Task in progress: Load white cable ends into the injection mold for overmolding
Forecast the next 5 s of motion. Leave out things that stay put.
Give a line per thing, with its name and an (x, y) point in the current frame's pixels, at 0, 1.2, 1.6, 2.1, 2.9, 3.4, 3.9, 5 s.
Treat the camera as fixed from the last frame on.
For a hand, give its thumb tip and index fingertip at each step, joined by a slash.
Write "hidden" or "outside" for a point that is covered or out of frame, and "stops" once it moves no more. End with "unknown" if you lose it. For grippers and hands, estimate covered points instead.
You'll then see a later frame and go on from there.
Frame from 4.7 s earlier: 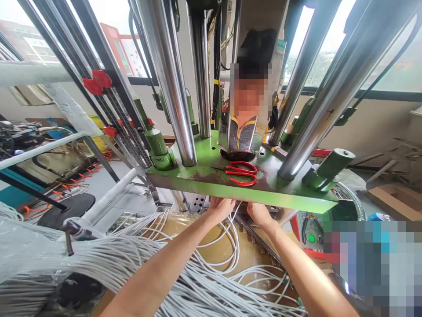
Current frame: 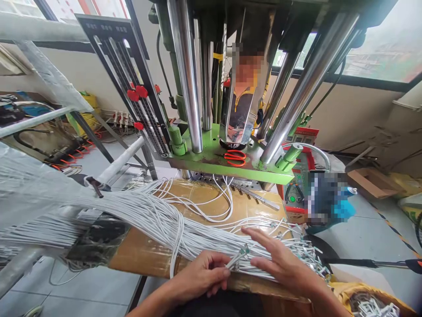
long steel mold insert bar: (256, 196) (246, 214) (246, 214) (247, 213) (248, 214) (248, 214) (247, 214) (257, 215)
small bunch of white cables: (229, 262) (236, 247) (234, 244) (223, 226) (228, 231) (222, 222) (228, 225) (239, 236)
left hand: (237, 271)/(235, 280) (243, 246)/(248, 255) (239, 244)/(248, 248) (237, 220)/(235, 225) (230, 229)/(244, 230) (231, 211)/(231, 210) (233, 215)/(241, 217) (255, 228)/(252, 227)
right hand: (243, 266)/(238, 235) (249, 238)/(246, 223) (248, 241)/(245, 223) (244, 240)/(245, 222) (244, 239)/(244, 222) (244, 238)/(244, 222) (244, 240)/(244, 224) (253, 240)/(252, 223)

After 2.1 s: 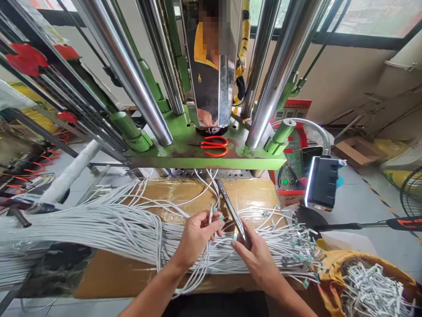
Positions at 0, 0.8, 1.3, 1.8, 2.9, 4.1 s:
long steel mold insert bar: (233, 213) (234, 215) (235, 214) (234, 213) (243, 214) (242, 216)
small bunch of white cables: (208, 231) (214, 234) (204, 227) (214, 228) (225, 238) (218, 223)
left hand: (223, 221)/(223, 225) (218, 230)/(233, 228) (215, 212)/(216, 210) (220, 214)/(229, 215) (245, 225)/(243, 224) (222, 205)/(229, 205)
right hand: (234, 241)/(234, 219) (234, 240)/(234, 218) (233, 239)/(234, 218) (234, 240)/(234, 220) (244, 239)/(242, 218) (242, 240)/(242, 218)

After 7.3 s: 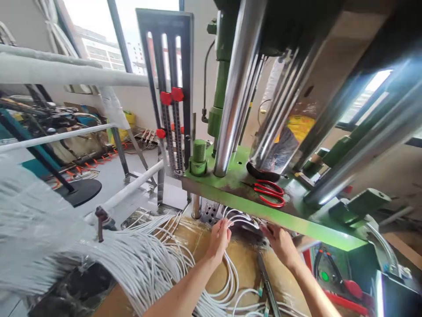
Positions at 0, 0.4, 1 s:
small bunch of white cables: (229, 222) (270, 261) (278, 287)
left hand: (230, 218)/(233, 226) (266, 260)/(263, 272) (273, 287)/(266, 300)

